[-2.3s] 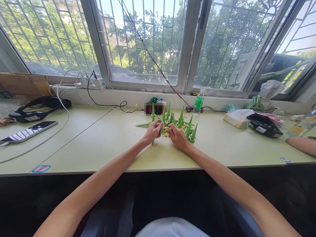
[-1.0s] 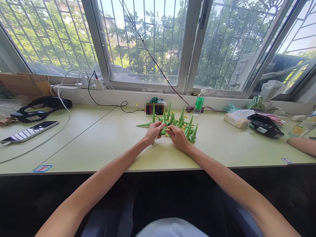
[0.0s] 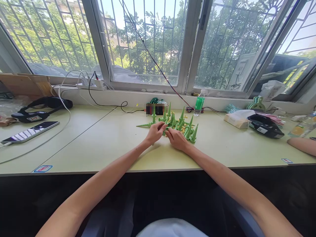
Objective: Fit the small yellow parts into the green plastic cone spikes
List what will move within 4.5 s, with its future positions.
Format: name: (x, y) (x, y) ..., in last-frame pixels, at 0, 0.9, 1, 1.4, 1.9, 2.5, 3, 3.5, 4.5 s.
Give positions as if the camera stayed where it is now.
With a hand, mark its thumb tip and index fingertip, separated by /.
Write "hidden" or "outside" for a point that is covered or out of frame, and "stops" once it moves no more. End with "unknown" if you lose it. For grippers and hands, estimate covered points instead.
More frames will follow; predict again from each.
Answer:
green plastic cone spike: (164, 130) (160, 128) (161, 128) (162, 128) (166, 127) (168, 123) (169, 123) (169, 127) (170, 124)
left hand: (167, 125)/(167, 128) (162, 121)/(162, 126) (163, 121)/(163, 126) (165, 121)/(163, 124) (169, 126)/(167, 123) (170, 128)/(168, 123) (165, 119)/(163, 126) (169, 123)/(167, 134) (172, 130)/(166, 129)
right hand: (166, 132)/(168, 136) (162, 131)/(164, 128) (162, 131)/(164, 129) (164, 131)/(166, 131) (170, 126)/(171, 134) (171, 123)/(175, 133) (173, 121)/(174, 130) (172, 123)/(174, 131) (174, 122)/(174, 130)

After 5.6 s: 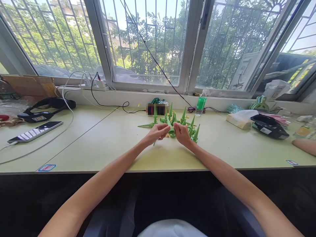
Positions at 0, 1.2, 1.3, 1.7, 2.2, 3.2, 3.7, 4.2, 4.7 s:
left hand: (172, 128)/(165, 133) (170, 122)/(171, 138) (170, 122)/(171, 136) (173, 130)/(166, 134) (174, 131)/(167, 132) (169, 121)/(171, 137) (171, 126)/(167, 132) (173, 130)/(171, 129) (170, 121)/(168, 136)

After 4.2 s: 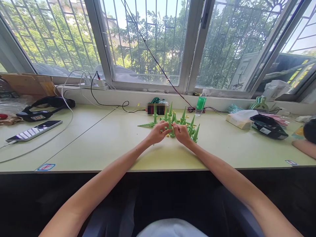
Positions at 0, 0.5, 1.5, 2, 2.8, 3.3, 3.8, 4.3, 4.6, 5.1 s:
green plastic cone spike: (170, 124) (173, 123) (170, 128) (171, 123) (170, 126) (171, 124) (173, 122) (170, 128) (170, 132) (170, 124)
left hand: (173, 130)/(171, 129) (170, 121)/(168, 135) (175, 132)/(170, 130) (173, 129)/(170, 124) (170, 122)/(170, 133) (174, 130)/(172, 130) (170, 122)/(168, 128) (171, 123)/(170, 134) (173, 129)/(167, 131) (173, 129)/(171, 123)

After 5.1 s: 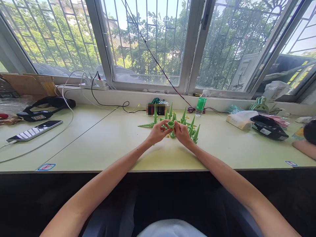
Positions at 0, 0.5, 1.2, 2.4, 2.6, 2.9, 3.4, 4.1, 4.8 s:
left hand: (174, 130)/(172, 124) (169, 119)/(171, 135) (175, 132)/(172, 132) (173, 132)/(171, 132) (174, 133)/(169, 133) (173, 132)/(166, 135) (173, 132)/(167, 134) (175, 134)/(168, 135) (172, 125)/(169, 131)
right hand: (174, 121)/(176, 132) (174, 122)/(176, 131) (173, 123)/(177, 134) (172, 123)/(177, 136) (172, 123)/(177, 136) (172, 124)/(178, 134) (171, 126)/(177, 134) (172, 124)/(179, 133) (168, 128)/(175, 133)

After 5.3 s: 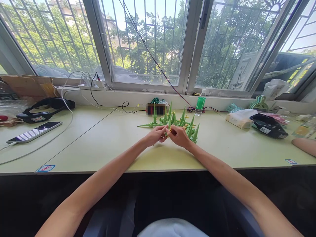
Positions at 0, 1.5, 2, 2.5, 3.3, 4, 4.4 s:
left hand: (170, 126)/(167, 133) (170, 125)/(167, 133) (170, 126)/(168, 132) (170, 126)/(167, 133) (169, 126)/(167, 133) (170, 125)/(168, 130) (166, 122)/(163, 125)
right hand: (167, 130)/(174, 135) (167, 131)/(174, 135) (167, 131)/(174, 134) (167, 132)/(174, 134) (166, 132)/(173, 135) (166, 130)/(172, 133) (168, 127)/(169, 125)

